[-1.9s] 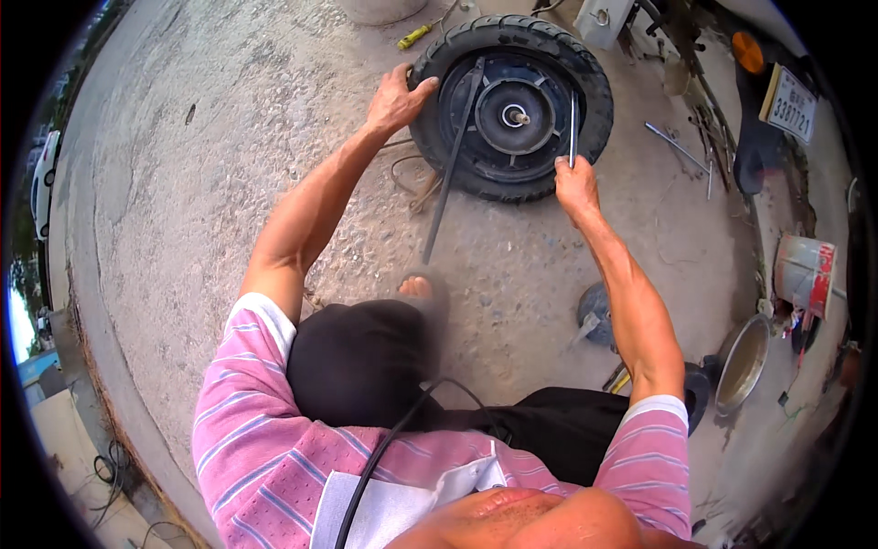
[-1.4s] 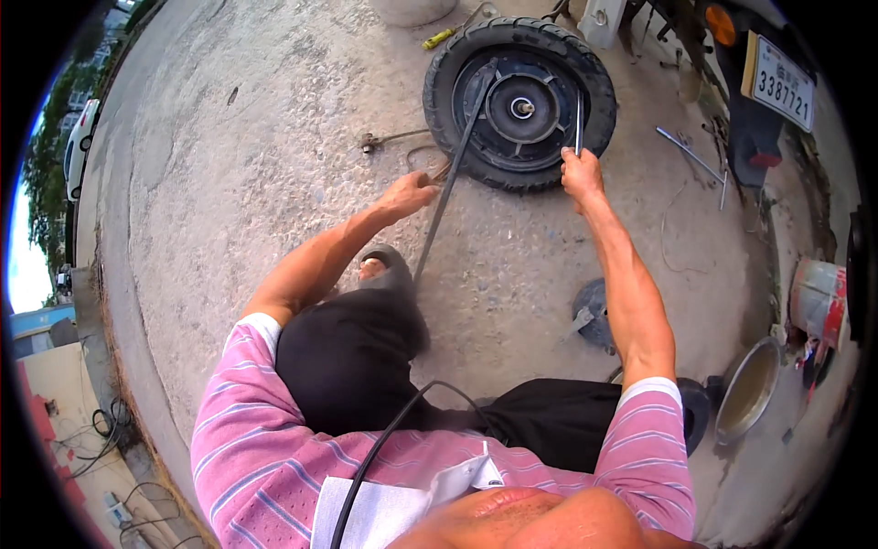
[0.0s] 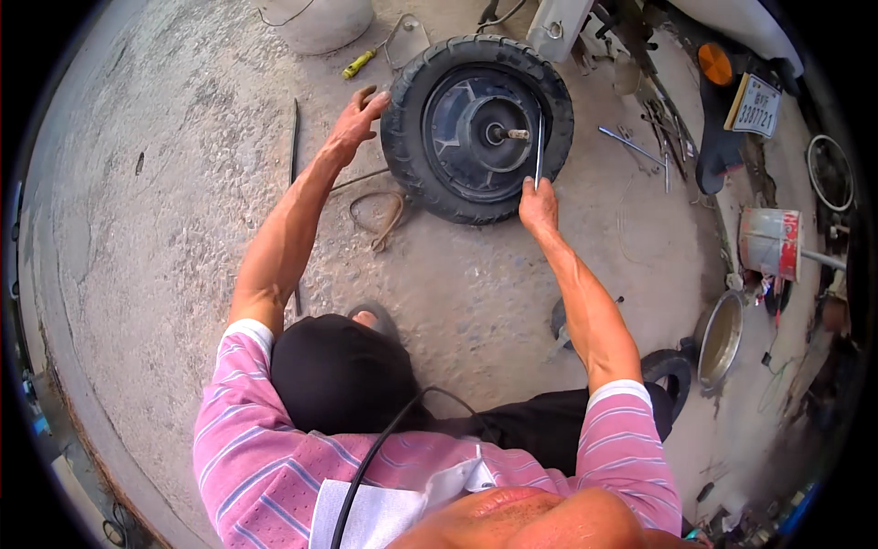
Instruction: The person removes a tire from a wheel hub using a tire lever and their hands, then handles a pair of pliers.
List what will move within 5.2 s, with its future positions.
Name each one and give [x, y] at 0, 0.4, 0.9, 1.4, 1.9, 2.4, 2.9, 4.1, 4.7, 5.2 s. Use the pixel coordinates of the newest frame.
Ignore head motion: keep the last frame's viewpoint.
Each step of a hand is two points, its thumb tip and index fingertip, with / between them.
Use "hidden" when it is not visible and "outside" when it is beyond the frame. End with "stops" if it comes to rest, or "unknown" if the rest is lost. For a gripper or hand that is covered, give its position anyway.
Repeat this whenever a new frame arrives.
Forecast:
silver tire lever: [539, 154] [538, 181] [544, 181] [552, 172] [539, 166] [540, 193] [547, 193] [520, 163] [473, 41] [436, 47]
left hand: [389, 98]/[374, 92] [421, 102]/[402, 96] [420, 104]/[405, 97] [417, 98]/[399, 91] [433, 85]/[408, 79] [439, 86]/[411, 73] [440, 86]/[413, 73] [429, 106]/[408, 95] [433, 110]/[418, 97] [435, 112]/[420, 102]
right hand: [528, 177]/[534, 187] [521, 160]/[527, 164] [524, 202]/[527, 212] [537, 213]/[547, 218] [526, 183]/[520, 196] [547, 176]/[535, 183] [545, 194]/[535, 210] [559, 188]/[556, 169] [496, 8]/[488, 11] [431, 17]/outside

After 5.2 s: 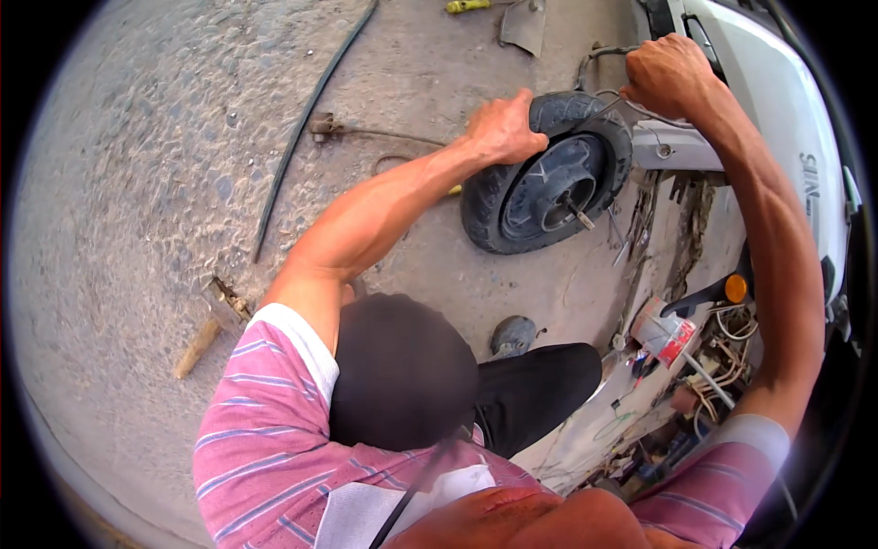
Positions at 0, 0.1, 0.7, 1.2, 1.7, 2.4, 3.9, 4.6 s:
silver tire lever: [606, 107] [607, 111] [617, 115] [622, 114] [606, 112] [607, 112] [552, 183] [594, 182]
left hand: [539, 138]/[521, 106] [542, 140]/[524, 108] [547, 139]/[532, 107] [552, 137]/[535, 106] [554, 140]/[538, 103] [551, 140]/[534, 103] [538, 147]/[524, 100] [531, 136]/[507, 83]
right hand: [632, 87]/[654, 85] [626, 92]/[653, 93] [629, 115]/[659, 118] [642, 113]/[668, 112] [627, 97]/[643, 97] [624, 108]/[649, 107] [537, 210]/[535, 224] [594, 208]/[587, 218]

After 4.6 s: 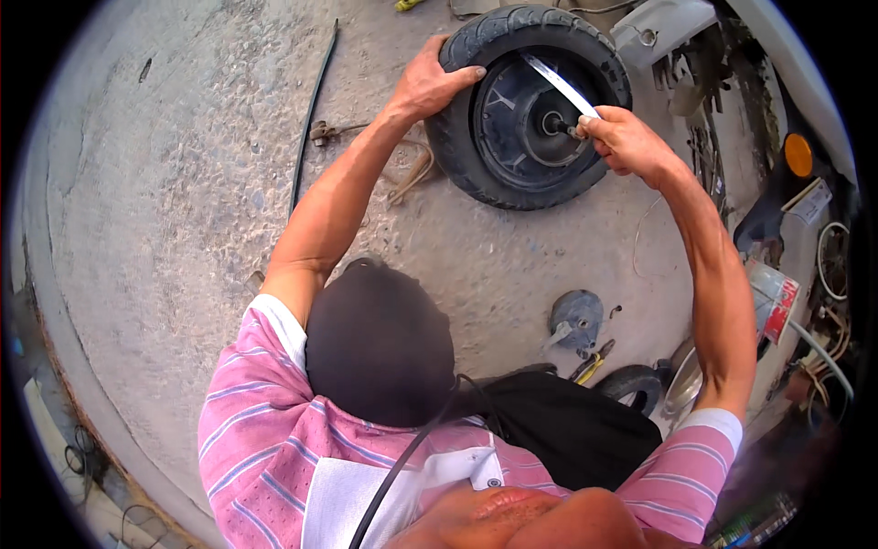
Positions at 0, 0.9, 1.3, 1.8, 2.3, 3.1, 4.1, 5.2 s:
scooter wheel with black tire: [528, 108] [533, 114] [547, 111] [544, 108] [538, 140] [540, 106] [546, 110] [548, 117]
silver tire lever: [567, 91] [569, 273] [575, 213] [576, 118] [568, 113] [556, 105] [572, 153] [565, 140]
left hand: [481, 73]/[451, 42] [485, 68]/[461, 40] [509, 97]/[482, 60] [508, 90]/[475, 58] [510, 94]/[485, 61] [512, 95]/[482, 65] [526, 106]/[486, 64] [519, 117]/[481, 80]
right hand: [581, 119]/[582, 135] [580, 316]/[583, 328] [597, 269]/[604, 238] [632, 155]/[609, 119] [516, 67]/[507, 59] [604, 136]/[587, 99] [591, 195]/[606, 191] [606, 174]/[610, 168]

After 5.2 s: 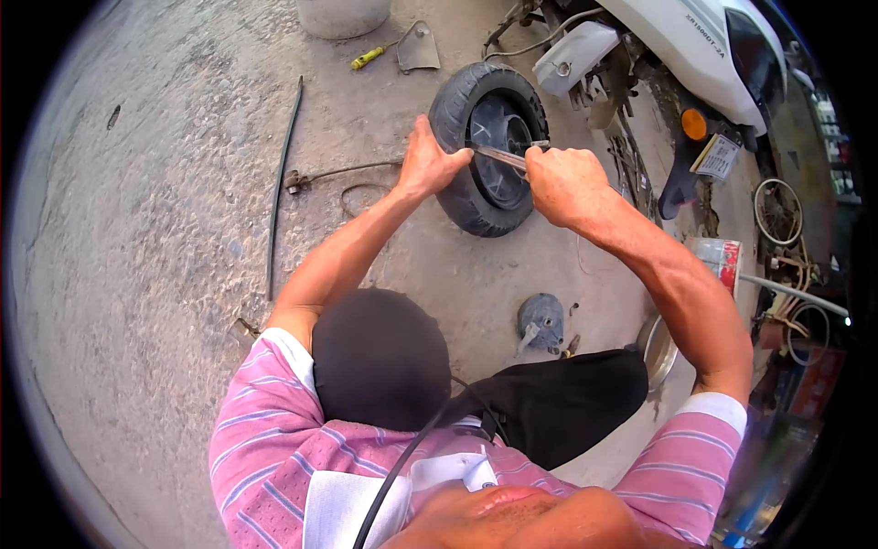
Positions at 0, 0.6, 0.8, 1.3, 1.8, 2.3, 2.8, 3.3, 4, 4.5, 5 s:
silver tire lever: [508, 159] [522, 162] [518, 178] [515, 188] [499, 179] [495, 183] [510, 181] [575, 219] [537, 197] [538, 209] [550, 195]
left hand: [466, 150]/[431, 124] [469, 150]/[431, 120] [476, 152]/[441, 119] [474, 165]/[438, 135] [476, 156]/[434, 119] [479, 162]/[433, 112] [468, 160]/[430, 115] [465, 162]/[432, 125] [475, 186]/[430, 148] [460, 124]/[454, 110] [466, 144]/[430, 115]
right hand: [543, 178]/[544, 174] [552, 183]/[568, 179] [539, 205]/[553, 203] [532, 218]/[546, 218] [517, 202]/[529, 206] [507, 203]/[516, 209] [534, 203]/[542, 210] [613, 262]/[621, 272] [547, 239]/[550, 246] [552, 250]/[558, 252] [569, 233]/[571, 224]

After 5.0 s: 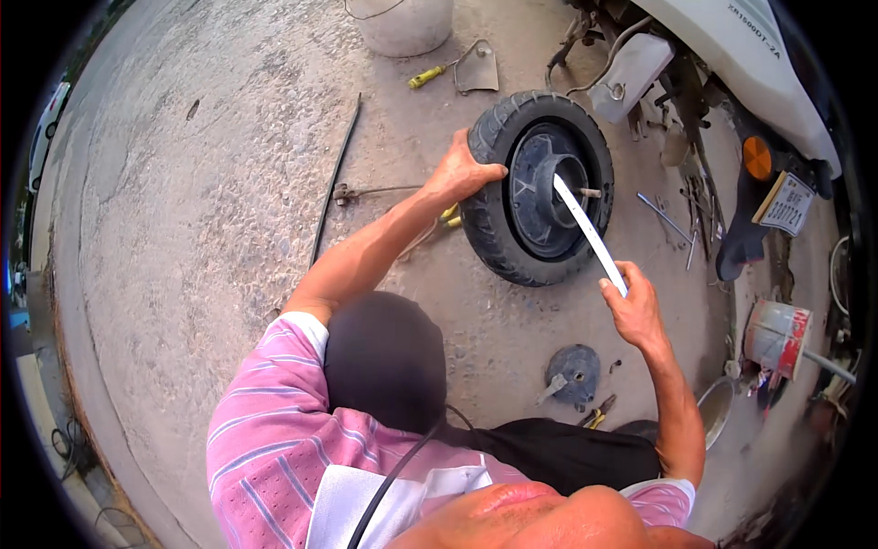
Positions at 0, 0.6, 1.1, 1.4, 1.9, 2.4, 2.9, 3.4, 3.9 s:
scooter wheel with black tire: [538, 188] [528, 184] [527, 185] [523, 183] [528, 178] [521, 181] [527, 177] [533, 177] [539, 185]
silver tire lever: [593, 236] [580, 185] [515, 124] [519, 124] [525, 157] [555, 164] [546, 202] [562, 294] [571, 277]
left hand: [504, 170]/[474, 137] [497, 166]/[472, 133] [503, 169]/[476, 135] [502, 168]/[478, 137] [505, 169]/[477, 133] [502, 176]/[471, 135] [511, 167]/[483, 123] [511, 150]/[485, 121] [509, 219]/[474, 180]
right hand: [606, 283]/[614, 272] [629, 219]/[618, 190] [561, 105]/[563, 115] [563, 106]/[564, 118] [560, 188]/[564, 169] [604, 185]/[597, 167] [543, 248]/[551, 257] [570, 333]/[576, 343] [581, 331]/[581, 312]

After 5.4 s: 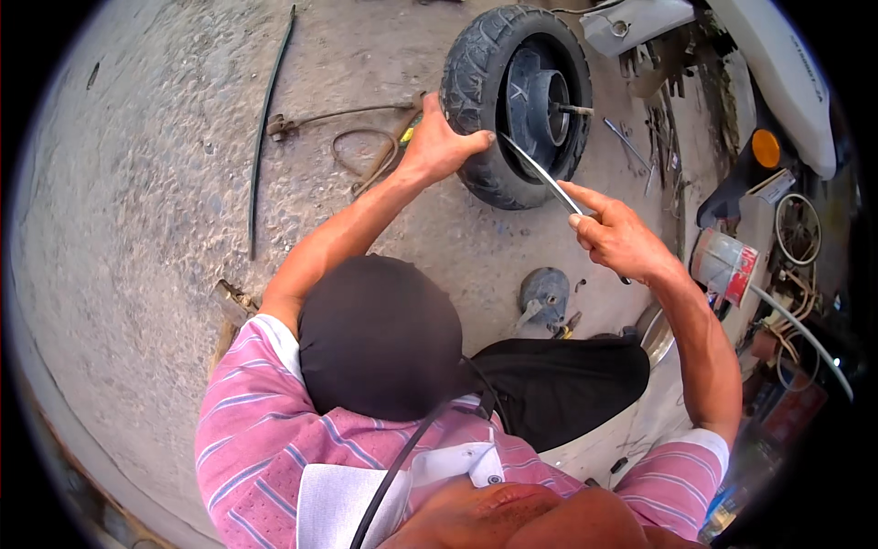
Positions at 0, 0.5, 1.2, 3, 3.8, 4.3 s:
scooter wheel with black tire: [516, 107] [513, 109] [526, 120] [529, 155] [555, 162] [561, 170]
silver tire lever: [554, 187] [558, 181] [541, 168] [612, 195] [614, 185] [637, 211]
left hand: [488, 140]/[458, 95] [489, 144]/[454, 96] [492, 155]/[444, 111] [483, 259]/[470, 233] [487, 197]/[545, 197] [509, 227]/[567, 218]
right hand: [574, 225]/[564, 187] [611, 222]/[611, 206] [563, 173]/[570, 181] [623, 244]/[618, 263] [621, 234]/[612, 257] [641, 263]/[630, 286]

